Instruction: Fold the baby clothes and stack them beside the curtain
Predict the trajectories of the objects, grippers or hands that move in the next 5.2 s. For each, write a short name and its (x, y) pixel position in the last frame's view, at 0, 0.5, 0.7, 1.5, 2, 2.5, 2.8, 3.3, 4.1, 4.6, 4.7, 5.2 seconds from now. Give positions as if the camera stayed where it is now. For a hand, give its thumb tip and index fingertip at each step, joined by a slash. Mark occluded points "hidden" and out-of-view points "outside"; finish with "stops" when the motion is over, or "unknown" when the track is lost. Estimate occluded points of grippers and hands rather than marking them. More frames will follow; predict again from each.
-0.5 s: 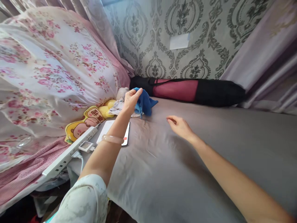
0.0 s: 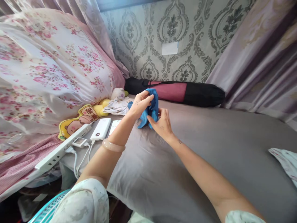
blue Pepsi baby T-shirt: (149, 109) (186, 123) (194, 133) (187, 136) (189, 136) (190, 134) (189, 133) (189, 131) (200, 117) (202, 104) (204, 106) (201, 100)
left hand: (156, 95)/(155, 94) (183, 106)/(174, 111) (196, 113)/(186, 118) (186, 117)/(183, 118) (181, 146)/(178, 139) (166, 127)/(168, 126) (165, 119)/(167, 119) (174, 112)/(170, 113) (184, 70)/(177, 72) (185, 66)/(180, 67) (184, 67)/(179, 69) (192, 57)/(187, 60)
right hand: (152, 115)/(156, 111) (209, 117)/(201, 114) (218, 128)/(212, 130) (200, 126)/(197, 126) (204, 122)/(201, 121) (208, 122)/(205, 122) (207, 121)/(204, 122) (210, 121)/(206, 122) (277, 79)/(260, 83) (272, 63)/(260, 69) (274, 61)/(263, 67) (269, 60)/(257, 66)

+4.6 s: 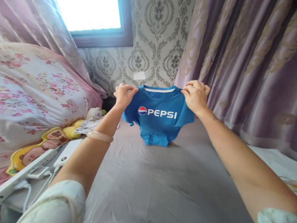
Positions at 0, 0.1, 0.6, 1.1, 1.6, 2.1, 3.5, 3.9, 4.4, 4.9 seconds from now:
blue Pepsi baby T-shirt: (158, 116) (160, 117) (157, 112) (160, 115) (160, 114) (156, 120) (156, 157) (155, 157) (155, 155) (155, 152)
left hand: (139, 91)/(137, 91) (139, 91)/(137, 92) (142, 86)/(140, 87) (145, 87)/(145, 89) (144, 85)/(144, 88) (120, 82)/(122, 81) (144, 122)/(144, 123) (146, 123)/(145, 125) (147, 122)/(145, 123) (137, 123)/(135, 126)
right hand: (182, 90)/(181, 92) (183, 88)/(182, 91) (182, 88)/(180, 90) (183, 87)/(181, 90) (185, 86)/(182, 87) (210, 94)/(200, 88) (167, 125)/(166, 126) (165, 125)/(164, 126) (164, 124)/(165, 124) (177, 131)/(179, 131)

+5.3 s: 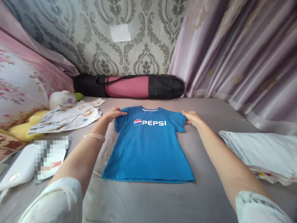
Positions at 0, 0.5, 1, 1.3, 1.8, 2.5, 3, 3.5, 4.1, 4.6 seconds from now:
left hand: (129, 114)/(123, 114) (120, 116)/(119, 113) (118, 115)/(120, 111) (121, 114)/(120, 113) (145, 115)/(141, 110) (133, 165)/(135, 149) (124, 183)/(128, 174) (133, 179)/(137, 174) (128, 181)/(129, 171) (107, 174)/(113, 163)
right hand: (180, 113)/(182, 115) (183, 117)/(182, 117) (184, 117)/(185, 117) (180, 114)/(180, 113) (157, 113)/(159, 109) (162, 166)/(157, 152) (190, 178)/(184, 178) (190, 181)/(188, 178) (196, 177)/(190, 177) (198, 180)/(191, 175)

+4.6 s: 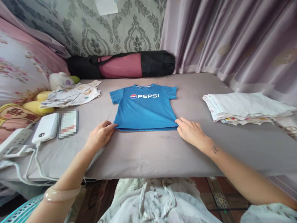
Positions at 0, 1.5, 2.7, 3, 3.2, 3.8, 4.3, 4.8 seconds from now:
left hand: (113, 128)/(116, 125) (130, 110)/(126, 104) (139, 117)/(136, 111) (153, 120)/(146, 110) (153, 120)/(146, 110) (154, 120)/(147, 110) (154, 120)/(146, 110) (144, 112)/(137, 108)
right hand: (181, 126)/(177, 126) (152, 105)/(156, 100) (155, 108)/(155, 104) (148, 96)/(151, 92) (148, 89)/(153, 87) (154, 83)/(153, 85) (154, 84)/(153, 82) (138, 83)/(137, 84)

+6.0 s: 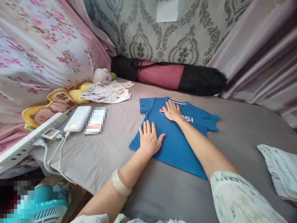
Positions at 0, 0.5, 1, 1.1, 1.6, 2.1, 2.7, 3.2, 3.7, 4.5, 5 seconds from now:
blue Pepsi baby T-shirt: (173, 133) (173, 132) (172, 131) (171, 130) (171, 130) (172, 132) (168, 131) (168, 131) stops
left hand: (164, 133)/(152, 123) (172, 143)/(163, 128) (164, 147)/(159, 130) (161, 149)/(155, 130) (153, 144)/(149, 128) (208, 125)/(209, 127) (219, 124)/(213, 118) (213, 111)/(211, 113) (187, 104)/(189, 105) (188, 112)/(187, 104) (188, 118)/(188, 107)
right hand: (163, 107)/(166, 102) (176, 138)/(173, 127) (183, 154)/(179, 140) (184, 160)/(179, 145) (195, 158)/(194, 143) (210, 158)/(212, 164) (205, 166)/(208, 171) (208, 168)/(209, 171) (201, 167)/(197, 166) (193, 176)/(185, 170) (192, 171)/(185, 166)

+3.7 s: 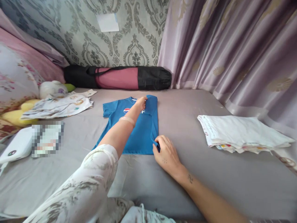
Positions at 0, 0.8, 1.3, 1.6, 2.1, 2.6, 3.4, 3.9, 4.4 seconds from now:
left hand: (147, 99)/(149, 99) (149, 105)/(148, 99) (149, 110)/(148, 101) (149, 111)/(148, 102) (147, 109)/(148, 101) (146, 109)/(147, 102) (145, 108)/(145, 103) (144, 105)/(146, 99) (146, 111)/(154, 108)
right hand: (157, 145)/(154, 145) (148, 154)/(143, 152) (149, 151)/(145, 149) (150, 146)/(146, 150) (150, 143)/(146, 146) (146, 129)/(148, 122) (151, 103)/(154, 100) (149, 106)/(152, 102) (157, 105)/(152, 101)

